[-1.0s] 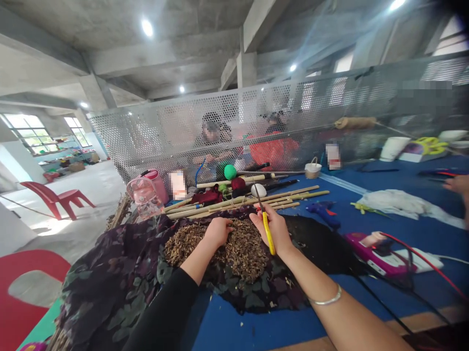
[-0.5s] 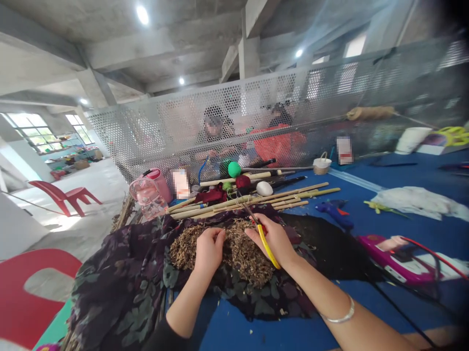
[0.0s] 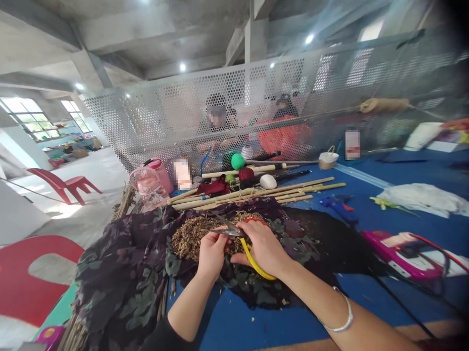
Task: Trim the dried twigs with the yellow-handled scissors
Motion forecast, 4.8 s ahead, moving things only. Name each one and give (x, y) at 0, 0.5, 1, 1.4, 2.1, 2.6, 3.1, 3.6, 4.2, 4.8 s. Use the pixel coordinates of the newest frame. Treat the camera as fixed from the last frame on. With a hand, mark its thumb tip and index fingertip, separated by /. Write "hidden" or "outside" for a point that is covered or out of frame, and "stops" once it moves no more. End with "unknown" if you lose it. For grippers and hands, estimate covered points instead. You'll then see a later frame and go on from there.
yellow-handled scissors: (245, 242) (258, 229) (268, 223) (270, 221) (266, 222) (265, 224) (257, 227) (255, 229) (244, 239) (245, 241)
left hand: (229, 229)/(230, 229) (223, 231)/(223, 233) (223, 242)/(224, 234) (219, 239)/(223, 234) (219, 242)/(225, 238) (227, 242)/(227, 241) (226, 242)/(228, 240) (219, 231)/(221, 231) (222, 228)/(220, 226) (226, 229)/(224, 229)
right hand: (234, 256)/(236, 228) (244, 235)/(250, 213) (252, 228)/(260, 208) (254, 223)/(262, 206) (252, 224)/(259, 208) (252, 226)/(257, 209) (246, 230)/(249, 213) (243, 232)/(247, 215) (235, 256)/(238, 227) (237, 247)/(238, 236)

